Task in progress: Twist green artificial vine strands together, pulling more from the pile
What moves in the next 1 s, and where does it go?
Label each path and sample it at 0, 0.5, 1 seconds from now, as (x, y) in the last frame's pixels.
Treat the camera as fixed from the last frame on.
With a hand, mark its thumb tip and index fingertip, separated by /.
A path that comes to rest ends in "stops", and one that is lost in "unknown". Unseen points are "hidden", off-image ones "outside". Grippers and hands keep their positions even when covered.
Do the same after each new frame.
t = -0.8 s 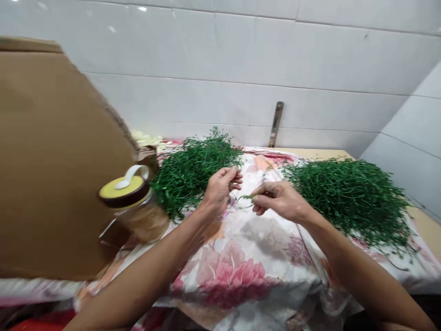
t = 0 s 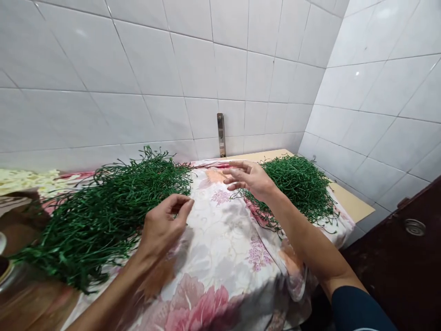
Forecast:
left hand: (195, 204)/(192, 206) (198, 218)/(198, 216) (166, 209)/(158, 200)
right hand: (225, 169)/(226, 164) (199, 206)/(200, 198) (175, 179)/(180, 170)

